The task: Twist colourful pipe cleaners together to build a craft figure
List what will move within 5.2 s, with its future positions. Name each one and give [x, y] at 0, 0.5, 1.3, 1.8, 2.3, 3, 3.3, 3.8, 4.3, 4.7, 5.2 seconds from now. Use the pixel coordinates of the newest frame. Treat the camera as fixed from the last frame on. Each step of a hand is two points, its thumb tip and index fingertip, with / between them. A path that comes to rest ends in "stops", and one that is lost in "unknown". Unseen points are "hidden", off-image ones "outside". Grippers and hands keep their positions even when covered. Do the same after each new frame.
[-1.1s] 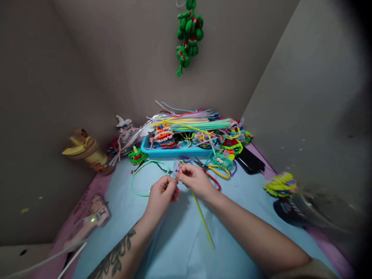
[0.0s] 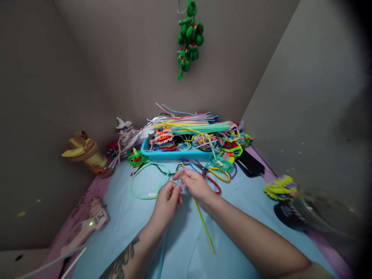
bunch of pink and lilac pipe cleaners: [173, 194] [174, 210] [188, 191] [189, 188] [185, 211] [168, 197] [163, 197] [166, 196] [168, 197] [173, 202] [144, 176]
yellow pipe cleaner: [198, 208] [198, 208] [198, 208] [198, 208] [198, 208] [198, 208] [198, 208] [209, 201] [190, 198] [176, 200] [144, 174]
light blue pipe cleaner: [165, 232] [170, 226] [187, 190] [188, 188] [182, 219] [169, 204] [164, 203] [168, 202] [170, 203] hidden hidden
left hand: [181, 186]/[180, 197] [184, 185]/[181, 196] [185, 195]/[181, 207] [163, 207]/[157, 220] [202, 187]/[203, 197] [174, 178]/[173, 187] [168, 175]/[169, 183] [170, 177]/[172, 184] [172, 177]/[174, 184] [177, 181]/[182, 186] [140, 170]/[143, 169]
right hand: [179, 170]/[174, 180] [187, 165]/[185, 173] [208, 147]/[209, 154] [224, 142]/[226, 149] [202, 157]/[202, 162] [193, 157]/[186, 159] [187, 165]/[187, 168] [189, 165]/[186, 164] [179, 159]/[183, 162] [179, 157]/[184, 158] [153, 212]/[151, 186]

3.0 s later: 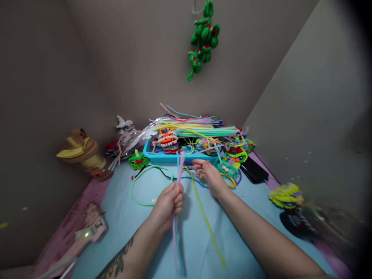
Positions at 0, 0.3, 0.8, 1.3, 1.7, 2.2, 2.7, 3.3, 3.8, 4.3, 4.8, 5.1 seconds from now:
bunch of pink and lilac pipe cleaners: [176, 205] [170, 205] [172, 203] [175, 204] [180, 210] [149, 181] [145, 168] [200, 160] [202, 162] [203, 158] [204, 156] [200, 157]
yellow pipe cleaner: [202, 209] [202, 209] [216, 209] [201, 207] [183, 208] [149, 178] [146, 167] [202, 159] [203, 162] [206, 157] [207, 158] [204, 159]
left hand: [183, 184]/[181, 193] [176, 181]/[176, 189] [177, 182]/[178, 190] [178, 183]/[180, 190] [184, 188]/[189, 193] [145, 174]/[149, 173] [163, 176]/[165, 180] [185, 187]/[189, 191] [184, 195]/[184, 184] [182, 190]/[181, 185] [181, 196]/[178, 187] [182, 196]/[179, 191]
right hand: [202, 162]/[192, 164] [192, 170]/[191, 173] [194, 170]/[191, 169] [188, 163]/[191, 167] [188, 162]/[191, 163] [165, 225]/[162, 194] [170, 209]/[168, 179] [185, 177]/[187, 177] [193, 166]/[195, 167] [187, 173]/[189, 173] [187, 176]/[188, 175] [185, 179]/[187, 179]

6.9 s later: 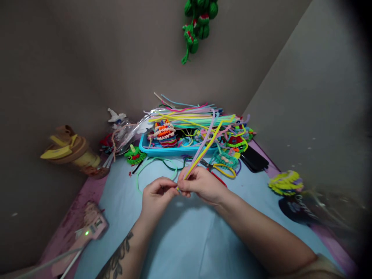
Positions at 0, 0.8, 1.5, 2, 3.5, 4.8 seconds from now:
bunch of pink and lilac pipe cleaners: [199, 150] [145, 165] [148, 173] [148, 172] [137, 169] [147, 166]
yellow pipe cleaner: [203, 153] [144, 166] [147, 172] [147, 172] [139, 170] [144, 168]
left hand: [178, 190]/[175, 188] [160, 171]/[161, 175] [157, 172]/[158, 173] [158, 175]/[159, 174] [156, 173]/[157, 177] [170, 177]/[168, 172]
right hand: [176, 186]/[180, 188] [175, 201]/[175, 196] [170, 204]/[161, 199] [171, 201]/[162, 195] [168, 195]/[169, 192] [177, 182]/[179, 192]

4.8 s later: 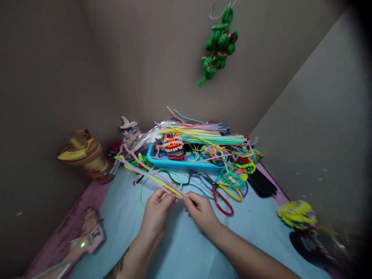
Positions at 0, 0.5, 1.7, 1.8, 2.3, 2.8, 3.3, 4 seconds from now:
bunch of pink and lilac pipe cleaners: [155, 177] [158, 176] [157, 175] [157, 175] [155, 180] [162, 191] [165, 198] [170, 195]
yellow pipe cleaner: [152, 178] [156, 178] [157, 178] [157, 177] [154, 181] [161, 191] [164, 199] [169, 197]
left hand: [178, 192]/[176, 185] [177, 190]/[177, 189] [167, 182]/[166, 175] [167, 182]/[166, 174] [168, 185]/[167, 175] [162, 185]/[165, 178] [153, 181]/[153, 183] [151, 182]/[155, 180]
right hand: [184, 198]/[185, 209] [184, 198]/[186, 210] [184, 206]/[189, 218] [184, 206]/[189, 218] [183, 207]/[188, 219] [195, 221]/[201, 234] [200, 226]/[206, 240] [207, 215]/[211, 228]

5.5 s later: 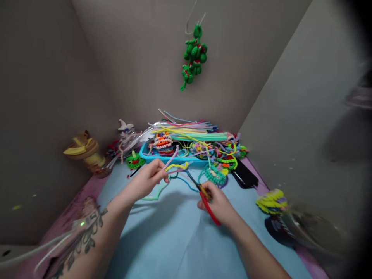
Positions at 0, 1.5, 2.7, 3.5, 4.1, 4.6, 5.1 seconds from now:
bunch of pink and lilac pipe cleaners: [160, 172] hidden [173, 189] [174, 186] [178, 182] [172, 179] [172, 184]
yellow pipe cleaner: [163, 171] hidden [172, 191] [173, 189] [170, 188] [164, 184] [167, 187]
scissors with red and yellow handles: [205, 197] [203, 189] [194, 181] stops
light blue pipe cleaner: hidden hidden [173, 189] [177, 187] [183, 180] [187, 184] [182, 190]
left hand: [169, 172]/[167, 174] [173, 163]/[165, 162] [176, 191]/[179, 195] [174, 189]/[175, 189] [177, 190]/[175, 194] [173, 184]/[171, 186] [175, 186]/[175, 189]
right hand: [198, 203]/[204, 195] [197, 189]/[205, 193] [172, 194]/[174, 210] [175, 194]/[180, 197] [181, 188]/[184, 194] [178, 190]/[181, 196] [175, 192]/[178, 198]

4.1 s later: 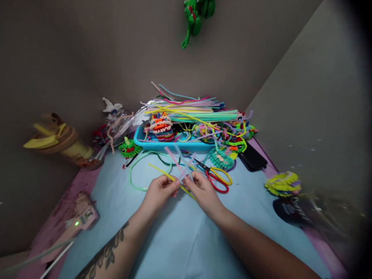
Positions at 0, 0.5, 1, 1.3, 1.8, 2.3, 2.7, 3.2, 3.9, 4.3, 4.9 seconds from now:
bunch of pink and lilac pipe cleaners: [181, 172] [174, 169] [175, 176] [166, 172] [158, 170] [146, 166] [149, 166] [156, 168] [160, 171] [164, 174] [172, 179]
yellow pipe cleaner: [173, 180] [166, 175] [169, 179] [164, 172] [158, 169] [146, 164] [148, 165] [156, 168] [161, 171] [165, 174] [173, 180]
light blue pipe cleaner: [188, 170] [194, 175] [188, 182] [188, 179] [179, 190] hidden hidden hidden hidden hidden [229, 179]
left hand: [182, 181]/[179, 185] [176, 175]/[174, 177] [180, 179]/[179, 180] [168, 170]/[169, 174] [160, 167]/[162, 171] [148, 162]/[149, 166] [150, 163]/[152, 166] [157, 167]/[158, 170] [161, 169]/[163, 172] [166, 170]/[166, 172] [175, 177]/[174, 181]
right hand: [185, 178]/[189, 184] [183, 183]/[186, 188] [179, 184]/[183, 190] [182, 182]/[181, 183] [178, 193]/[180, 197] unknown

